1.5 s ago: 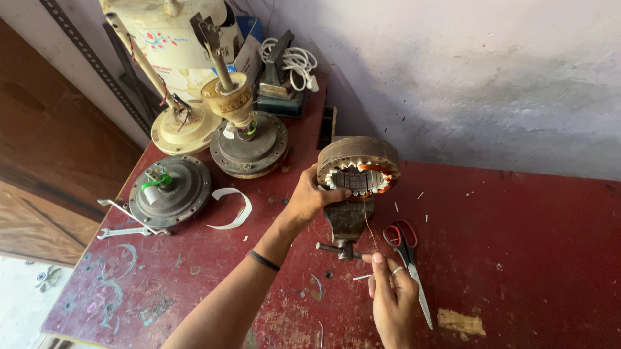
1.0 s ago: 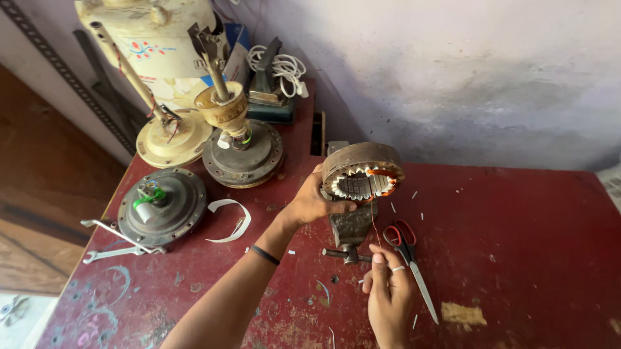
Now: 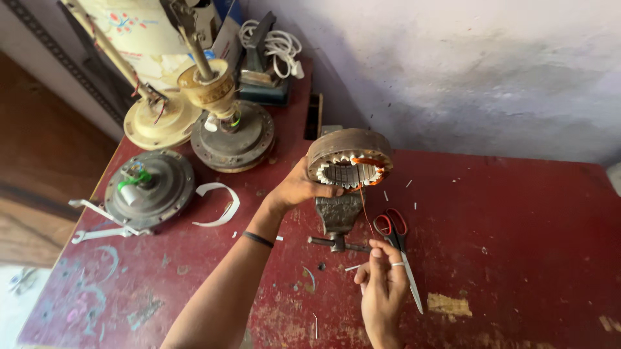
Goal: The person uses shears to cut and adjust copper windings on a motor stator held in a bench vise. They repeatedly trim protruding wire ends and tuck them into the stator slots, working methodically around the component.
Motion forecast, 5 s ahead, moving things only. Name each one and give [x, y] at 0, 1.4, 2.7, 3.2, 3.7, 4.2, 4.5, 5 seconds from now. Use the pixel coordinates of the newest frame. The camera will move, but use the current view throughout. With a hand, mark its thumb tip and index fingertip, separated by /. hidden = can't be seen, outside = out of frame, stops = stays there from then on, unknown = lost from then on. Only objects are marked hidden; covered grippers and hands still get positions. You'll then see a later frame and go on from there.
red and black scissors: [404, 257] [404, 257] [404, 257] [404, 257] [404, 257] [404, 257] [404, 257] [442, 250]
thin copper wire strand: [369, 223] [359, 193] [372, 264] stops
left hand: [340, 194]/[340, 147] [342, 194]/[337, 145] [345, 195]/[341, 150] [342, 196]/[344, 166] [342, 194]/[342, 148] [342, 192]/[340, 155] [343, 191]/[338, 152] [341, 194]/[342, 150]
right hand: [377, 252]/[369, 242] [360, 188]/[362, 194] [355, 189]/[360, 153] [360, 195]/[361, 164] [361, 195]/[363, 168] [360, 199]/[367, 163] [405, 258]/[426, 233] [427, 262]/[423, 256]

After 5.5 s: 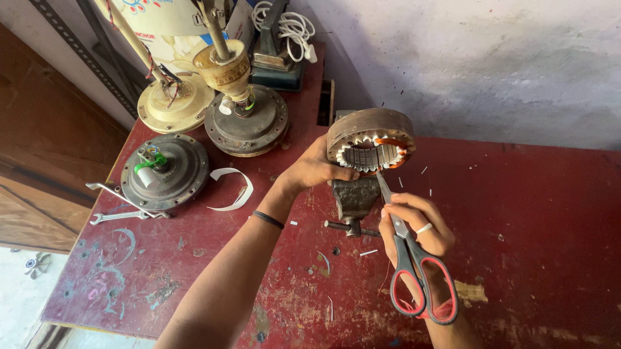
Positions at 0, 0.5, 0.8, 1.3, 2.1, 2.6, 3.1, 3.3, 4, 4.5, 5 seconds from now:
red and black scissors: [402, 233] [394, 225] [391, 225] [437, 255] [447, 269] [438, 264] [435, 272] stops
thin copper wire strand: [386, 267] [386, 267] [386, 267] [386, 267] [386, 267] [386, 267] [386, 267] [386, 267] [387, 203] [386, 195] [372, 190]
left hand: [355, 178]/[361, 128] [355, 178]/[364, 128] [357, 179]/[364, 134] [357, 179]/[361, 133] [183, 266]/[171, 252] unknown
right hand: [383, 209]/[387, 206] [381, 207]/[385, 203] [380, 210]/[382, 205] [416, 226]/[421, 224] [434, 270]/[445, 279] [425, 260]/[445, 280] [415, 227]/[419, 242] [407, 206]/[407, 214] [377, 178]/[384, 173] [388, 197]/[389, 196] [397, 246]/[407, 228]

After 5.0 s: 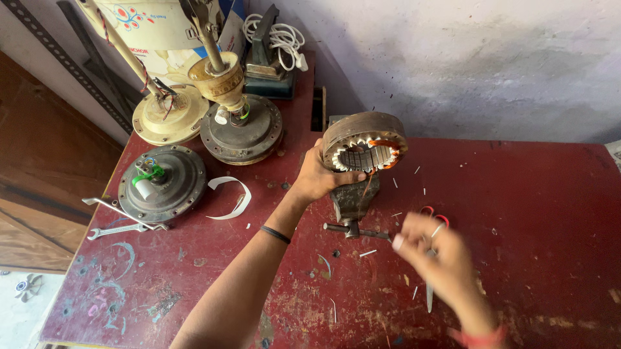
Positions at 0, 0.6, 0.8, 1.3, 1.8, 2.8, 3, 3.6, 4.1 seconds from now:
thin copper wire strand: [367, 189] [367, 189] [367, 189] hidden hidden [380, 206] [380, 246] [362, 227] [359, 267]
left hand: [363, 180]/[354, 143] [356, 175]/[351, 146] [354, 175]/[349, 145] [354, 178]/[349, 141] [354, 178]/[346, 140] [355, 173]/[346, 143] [355, 173]/[345, 143] [350, 173]/[324, 130] [364, 205]/[368, 188]
right hand: [394, 242]/[403, 224] [369, 173]/[375, 137] [370, 171]/[371, 138] [371, 175]/[367, 149] [371, 174]/[367, 146] [382, 213]/[383, 215] [385, 279]/[385, 285] [359, 228]/[379, 212] [350, 302]/[350, 297]

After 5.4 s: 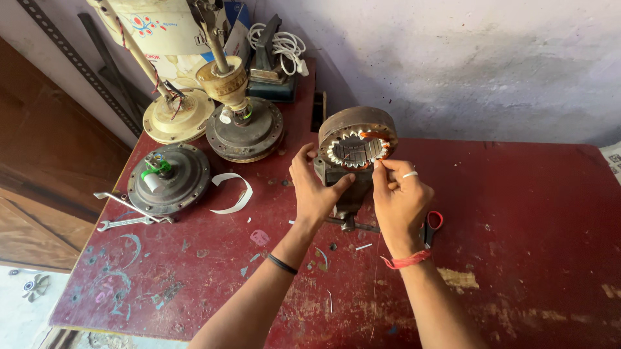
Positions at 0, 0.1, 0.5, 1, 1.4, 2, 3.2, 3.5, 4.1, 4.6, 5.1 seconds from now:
thin copper wire strand: [357, 155] [358, 154] [359, 152] [367, 154] [368, 153] [367, 158] [365, 193] [378, 186] [374, 183] [372, 196] [372, 196]
left hand: [351, 178]/[312, 147] [350, 176]/[317, 138] [352, 178]/[336, 130] [355, 181]/[355, 135] [345, 181]/[352, 134] [337, 174]/[356, 154] [353, 176]/[355, 147] [353, 175]/[356, 151] [354, 177]/[350, 136] stops
right hand: [377, 162]/[383, 165] [378, 160]/[383, 164] [386, 162]/[390, 167] [377, 161]/[379, 164] [376, 164]/[378, 167] [370, 169]/[377, 167] [364, 212]/[359, 213] [374, 193]/[369, 197] [371, 193]/[364, 204] [377, 183]/[397, 168] [369, 172]/[368, 149]

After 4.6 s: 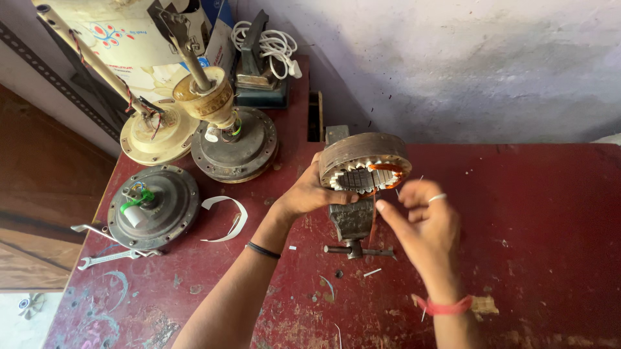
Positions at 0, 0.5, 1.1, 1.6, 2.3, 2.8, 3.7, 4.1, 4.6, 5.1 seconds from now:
thin copper wire strand: [374, 221] [374, 221] [374, 221] [374, 221] [377, 199] [377, 221] [376, 231] stops
left hand: [354, 201]/[346, 151] [353, 199]/[347, 152] [354, 198]/[349, 157] [352, 198]/[347, 153] [354, 197]/[346, 148] [352, 197]/[349, 156] [350, 193]/[347, 164] [355, 193]/[350, 165] [352, 191]/[346, 159] [351, 187]/[347, 158]
right hand: [381, 206]/[402, 188] [370, 194]/[368, 167] [372, 197]/[365, 165] [371, 199]/[365, 164] [378, 202]/[381, 200] [382, 252]/[382, 251] [372, 191]/[370, 153] [369, 190]/[371, 158] [366, 190]/[368, 154] [371, 188]/[372, 150]

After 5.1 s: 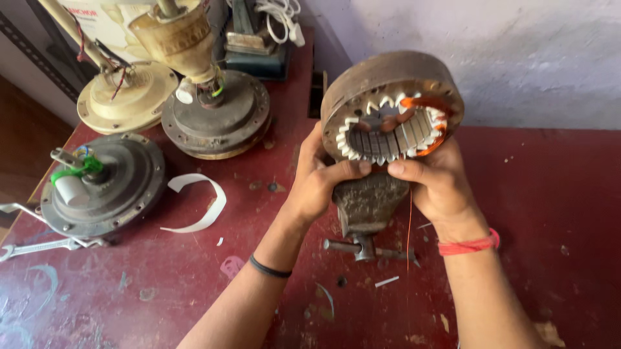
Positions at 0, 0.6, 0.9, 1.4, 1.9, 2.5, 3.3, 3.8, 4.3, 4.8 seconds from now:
red and black scissors: [537, 314] [537, 314] [537, 314] [582, 260] [446, 244] [458, 225] [462, 220] [447, 240] [418, 250] [409, 250]
left hand: [367, 166]/[362, 126] [373, 175]/[370, 127] [372, 174]/[370, 130] [373, 172]/[369, 127] [385, 176]/[374, 131] [385, 174]/[378, 131] stops
right hand: [397, 164]/[398, 115] [468, 134]/[471, 106] [474, 271]/[503, 280] [557, 268]/[551, 260] [428, 215]/[436, 208] [428, 219]/[435, 212] [434, 217]/[439, 206] [419, 217]/[429, 219] [405, 215]/[412, 214] [397, 208]/[403, 210]

